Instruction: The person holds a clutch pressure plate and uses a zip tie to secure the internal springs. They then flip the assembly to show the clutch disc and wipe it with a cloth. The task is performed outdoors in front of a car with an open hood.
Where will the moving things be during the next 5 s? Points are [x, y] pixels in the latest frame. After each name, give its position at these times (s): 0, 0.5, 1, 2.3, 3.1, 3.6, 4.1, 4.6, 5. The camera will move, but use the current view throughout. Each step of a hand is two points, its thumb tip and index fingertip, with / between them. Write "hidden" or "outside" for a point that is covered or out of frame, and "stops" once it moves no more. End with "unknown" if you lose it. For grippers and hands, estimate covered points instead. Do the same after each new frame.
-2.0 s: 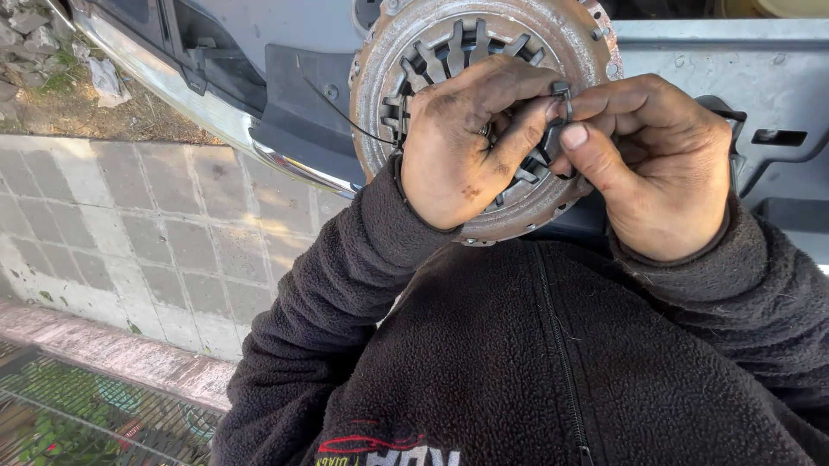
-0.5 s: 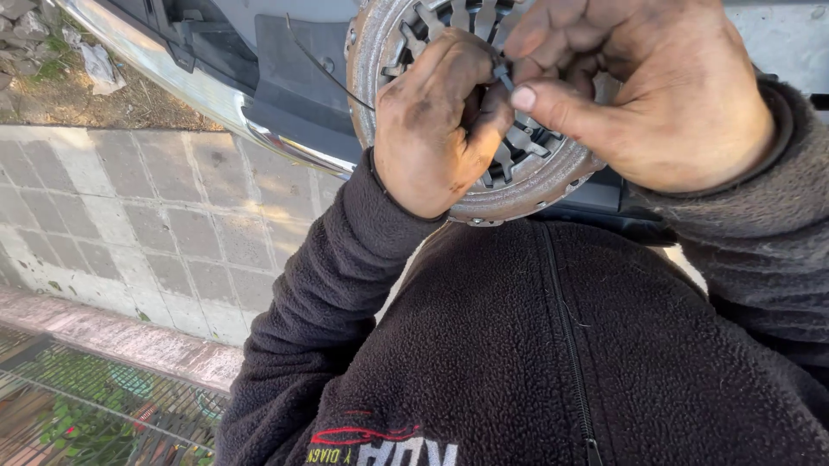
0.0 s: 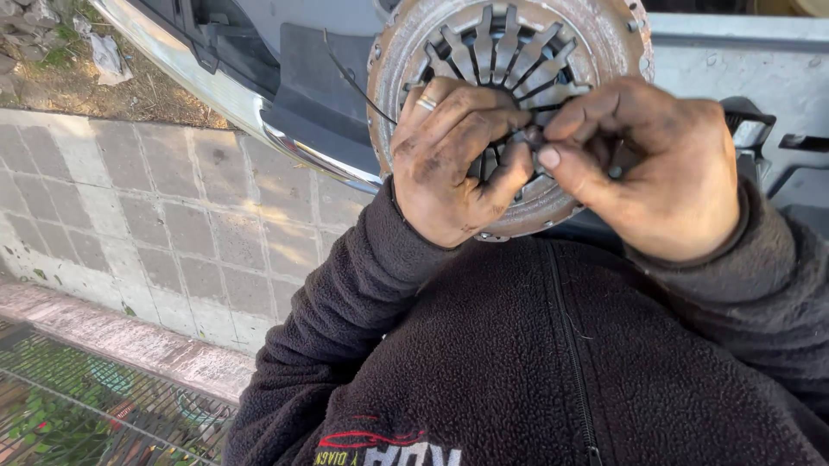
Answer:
black zip tie: [536, 137] [573, 155] [574, 159] [601, 147] [598, 144] [594, 127] [589, 128] [593, 123] [601, 106]
left hand: [525, 145]/[517, 122] [499, 123]/[480, 122] [505, 119]/[497, 106] [547, 68]/[548, 37] [584, 73]/[589, 45] [574, 81]/[583, 52] [578, 84]/[585, 54] [575, 95]/[586, 63] [570, 109]/[591, 72]
right hand: [550, 152]/[566, 134] [607, 153]/[599, 148] [621, 153]/[608, 146] [652, 109]/[647, 109] [611, 111]/[609, 100] [597, 107]/[588, 92] [594, 108]/[589, 126] [602, 95]/[591, 110] [625, 60]/[613, 67]

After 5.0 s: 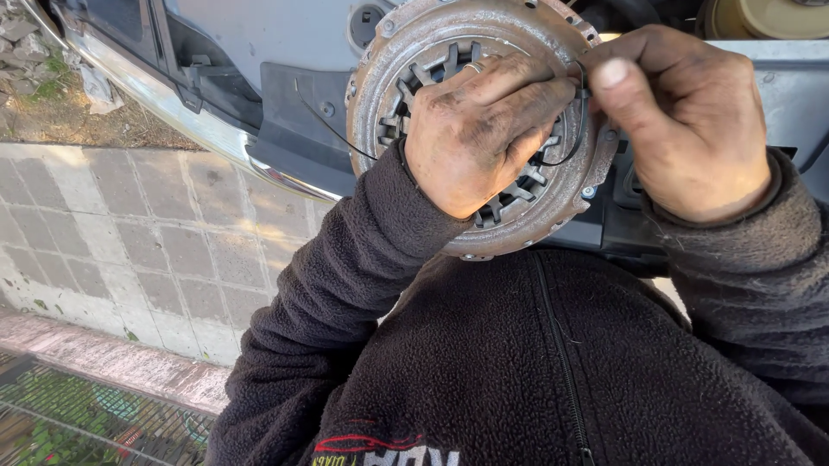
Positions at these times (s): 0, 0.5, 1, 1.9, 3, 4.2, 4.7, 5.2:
round metal clutch pressure plate: [479, 127] [485, 124] [493, 121] [509, 99] [504, 113] [484, 130] [483, 97] [517, 28]
black zip tie: [582, 116] [584, 100] [593, 97] [569, 116] [578, 68] hidden [595, 33] hidden
left hand: [551, 121]/[568, 84] [553, 124]/[572, 86] [570, 154]/[540, 117] [580, 151]/[573, 145] [553, 94]/[556, 68] [545, 111]/[547, 92] [568, 107]/[552, 87] [606, 36]/[597, 8]
right hand: [603, 70]/[592, 77] [612, 28]/[607, 60] [649, 41]/[640, 61] [554, 182]/[567, 61] [583, 25]/[568, 9] [635, 56]/[607, 53] [614, 66]/[591, 20] [596, 45]/outside

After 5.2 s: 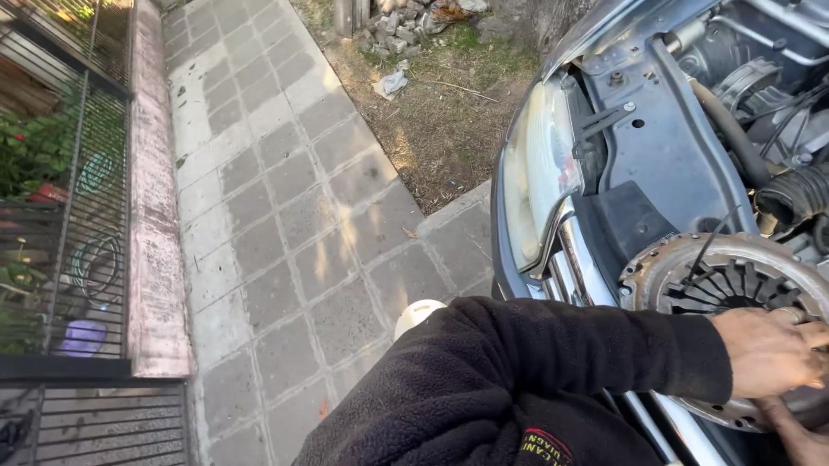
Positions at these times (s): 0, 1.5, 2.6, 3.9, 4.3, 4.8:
round metal clutch pressure plate: [732, 330] [726, 317] [719, 304] [722, 313] [766, 334] [772, 329]
black zip tie: hidden [825, 328] outside hidden hidden outside
left hand: [801, 394]/[809, 377] [809, 348]/[795, 332] [817, 320]/[802, 311] [763, 332]/[792, 333] [810, 337]/outside outside
right hand: [758, 394]/[799, 370] [728, 380]/outside [701, 352]/[792, 315] [750, 351]/[776, 357] outside outside

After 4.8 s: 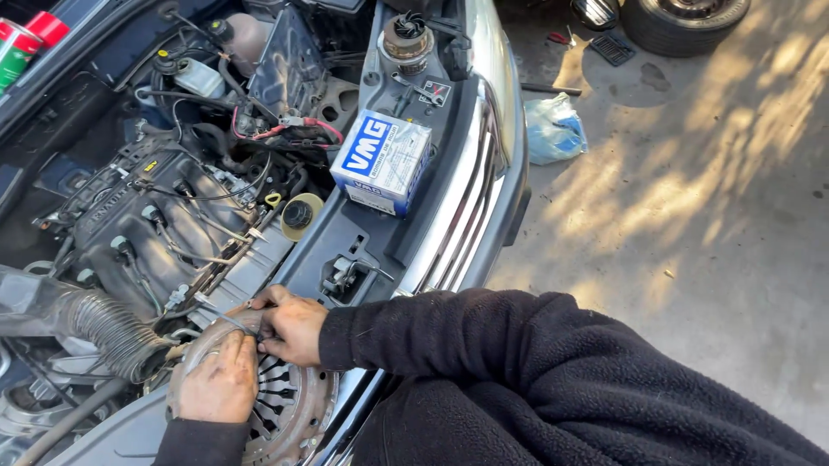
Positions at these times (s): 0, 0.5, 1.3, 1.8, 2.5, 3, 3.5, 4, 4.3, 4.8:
round metal clutch pressure plate: [254, 391] [253, 396] [246, 391] [246, 398] [248, 393] [246, 390] [243, 395] [237, 401] [241, 400] [248, 394]
black zip tie: [236, 324] [239, 323] [239, 331] [240, 336] [246, 328] [233, 325] [228, 332] [223, 341] [222, 343] [221, 348]
left hand: [250, 354]/[248, 340] [247, 361]/[244, 343] [243, 357]/[234, 341] [254, 367]/[236, 353] [254, 361]/[242, 347] [261, 365]/[236, 348] [254, 371]/[232, 358] [238, 372]/[223, 354] [237, 375]/[218, 350] [256, 365]/[227, 344]
right hand: [265, 348]/[274, 339] [264, 358]/[274, 343] [252, 342]/[258, 317] [259, 358]/[270, 341] [257, 343]/[269, 340] [254, 338]/[263, 338] [256, 345]/[268, 331] [251, 359]/[232, 329] [272, 352]/[250, 354] [278, 356]/[276, 339]

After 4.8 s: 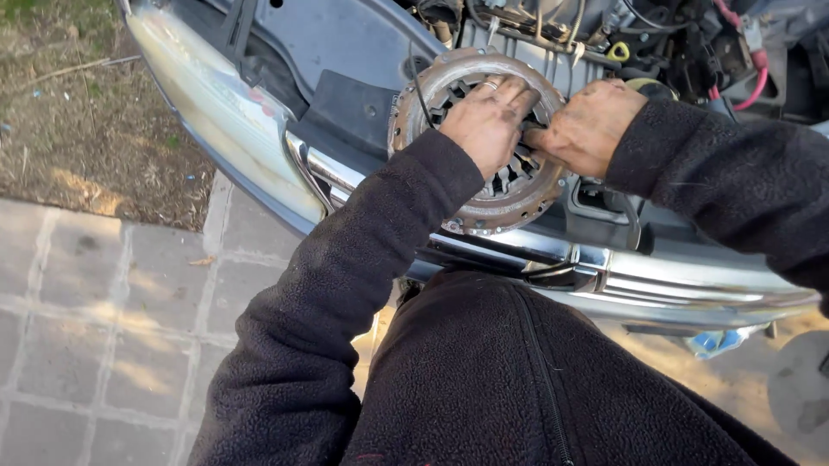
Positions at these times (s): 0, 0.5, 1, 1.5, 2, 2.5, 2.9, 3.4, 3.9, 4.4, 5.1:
black zip tie: [539, 90] [525, 89] [526, 83] [548, 88] [551, 103] [546, 90] [542, 79] [531, 88] [532, 82] [538, 70] [546, 53]
left hand: [512, 132]/[529, 91] [511, 138]/[518, 117] [513, 145]/[521, 122] [526, 153]/[530, 122] [558, 150]/[541, 122] [554, 125]/[530, 110] [549, 122]/[526, 106] [535, 126]/[511, 110] [540, 114]/[519, 100] [528, 112]/[504, 102] [540, 77]/[528, 71]
right hand: [545, 156]/[555, 143] [542, 156]/[533, 145] [558, 166]/[548, 170] [581, 138]/[557, 107] [588, 108]/[590, 66] [517, 170]/[560, 102] [514, 166]/[558, 98] [510, 173]/[549, 102] [502, 169]/[542, 94] [494, 167]/[538, 92] [502, 166]/[529, 107]

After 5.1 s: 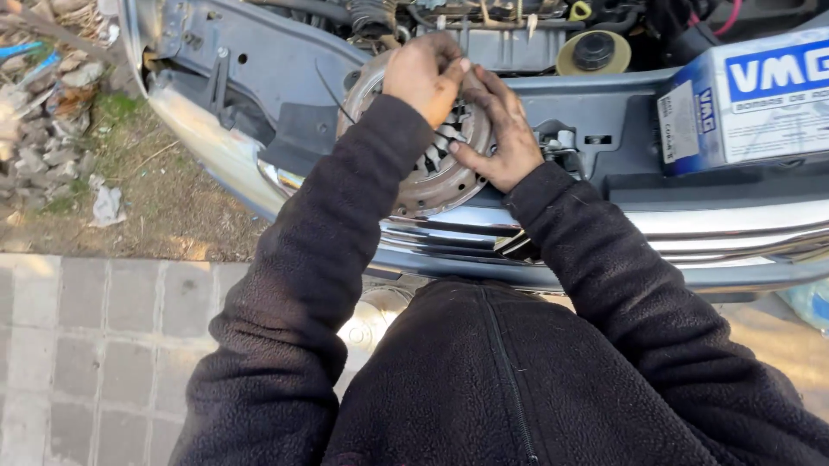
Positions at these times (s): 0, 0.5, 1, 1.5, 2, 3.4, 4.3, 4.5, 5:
round metal clutch pressure plate: [417, 135] [418, 129] [419, 116] [416, 116] [415, 118] [422, 122] [439, 116] stops
black zip tie: [462, 41] [460, 37] [457, 32] [454, 36] [450, 34] [464, 37] [470, 31] [480, 42] [479, 43]
left hand: [464, 64]/[453, 62] [456, 61]/[452, 63] [455, 50]/[448, 45] [452, 52]/[445, 47] [446, 48]/[449, 47] [464, 53]/[468, 57] [474, 46]/[484, 53] [476, 55]/[483, 63] [474, 60]/[482, 70]
right hand: [453, 152]/[465, 93] [468, 136]/[502, 74] outside outside outside [824, 65]/outside [462, 179]/[503, 61] [463, 177]/[500, 58] [459, 179]/[490, 66]

